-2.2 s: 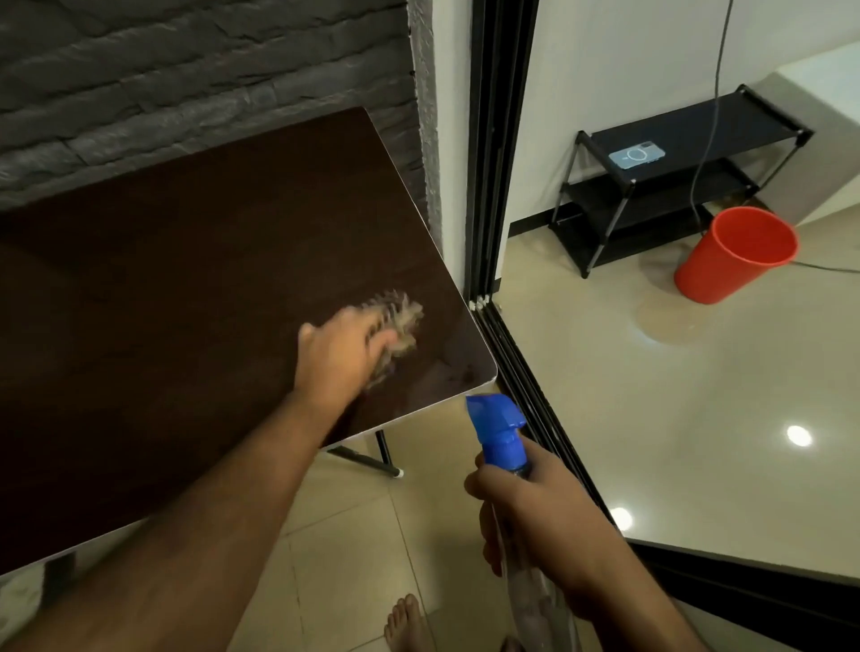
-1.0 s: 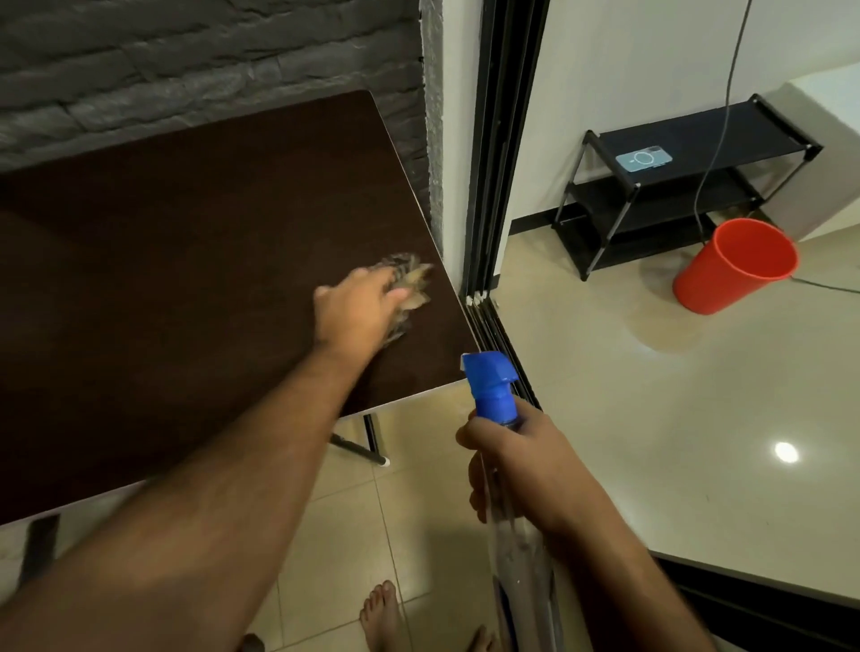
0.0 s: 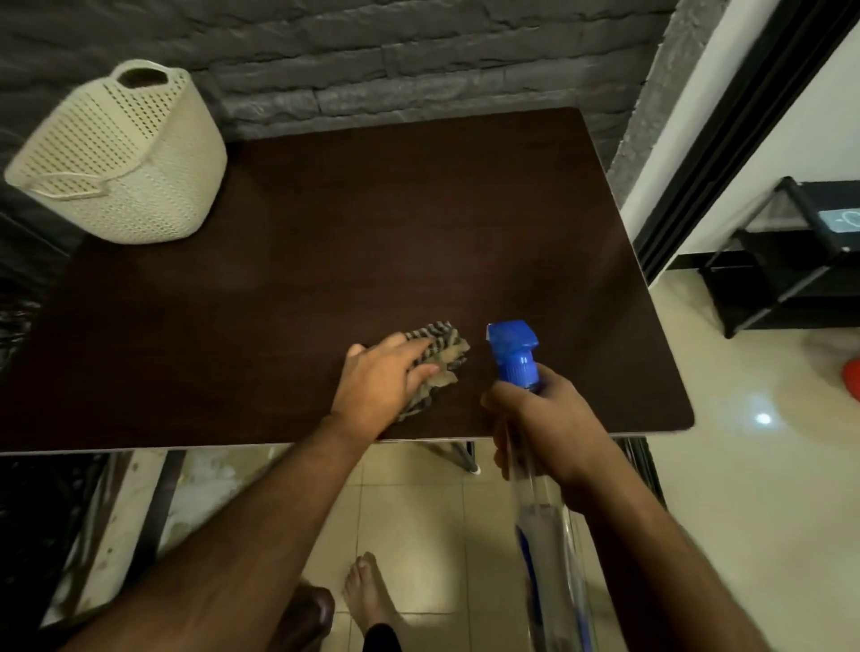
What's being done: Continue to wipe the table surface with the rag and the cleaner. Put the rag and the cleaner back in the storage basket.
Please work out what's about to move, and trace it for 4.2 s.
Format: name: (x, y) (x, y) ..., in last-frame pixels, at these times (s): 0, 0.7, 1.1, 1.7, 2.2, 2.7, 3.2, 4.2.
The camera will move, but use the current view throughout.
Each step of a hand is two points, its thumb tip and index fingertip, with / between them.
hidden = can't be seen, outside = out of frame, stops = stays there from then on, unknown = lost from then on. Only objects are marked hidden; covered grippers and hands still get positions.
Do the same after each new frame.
striped rag: (433, 360) (149, 323) (82, 327) (207, 360) (218, 351) outside (65, 109) (154, 204)
clear spray bottle with blue nozzle: (537, 497) (155, 309) (123, 252) (243, 276) (176, 232) outside outside (112, 73)
left hand: (439, 362)/(433, 336) (120, 307)/(128, 301) (41, 305)/(61, 308) (192, 350)/(186, 350) (196, 340)/(196, 325) outside (29, 95)/(51, 87) (133, 158)/(140, 158)
right hand: (480, 391)/(488, 383) (76, 219)/(90, 206) (28, 167)/(21, 121) (167, 226)/(146, 175) (56, 170)/(82, 146) outside outside (96, 44)/(115, 15)

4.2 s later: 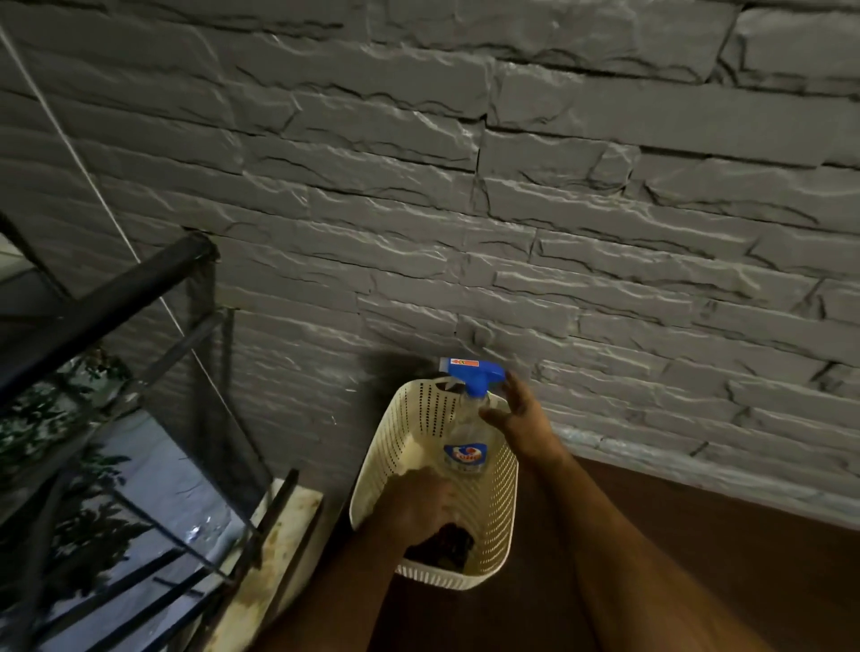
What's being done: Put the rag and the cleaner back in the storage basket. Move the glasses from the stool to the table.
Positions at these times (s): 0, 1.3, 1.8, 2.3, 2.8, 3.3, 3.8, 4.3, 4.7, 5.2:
clear drinking glass: outside outside outside outside outside outside (660, 526) (660, 484) (662, 480) (664, 477)
clear drinking glass: outside outside outside outside outside outside (796, 576) (733, 512) (728, 504) (730, 499)

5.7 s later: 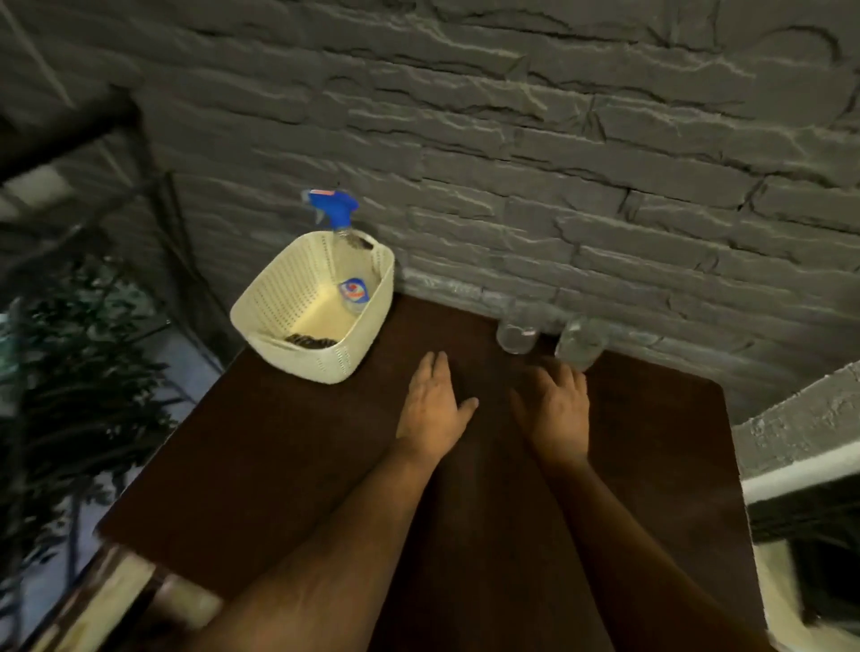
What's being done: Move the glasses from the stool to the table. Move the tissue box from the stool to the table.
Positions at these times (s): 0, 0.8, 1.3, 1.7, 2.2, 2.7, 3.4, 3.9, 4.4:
brown tissue box with white tissues: outside outside outside outside (309, 580) (627, 474) (695, 405) (675, 369) (681, 363)
left hand: (470, 396)/(431, 349) outside outside outside (291, 612)/(287, 534) (592, 485)/(609, 435) (675, 403)/(676, 371) (659, 366)/(652, 339) (660, 366)/(649, 327)
right hand: (508, 401)/(522, 376) outside outside outside (370, 583)/(353, 534) (648, 494)/(655, 459) (721, 409)/(719, 387) (695, 375)/(698, 351) (699, 378)/(709, 349)

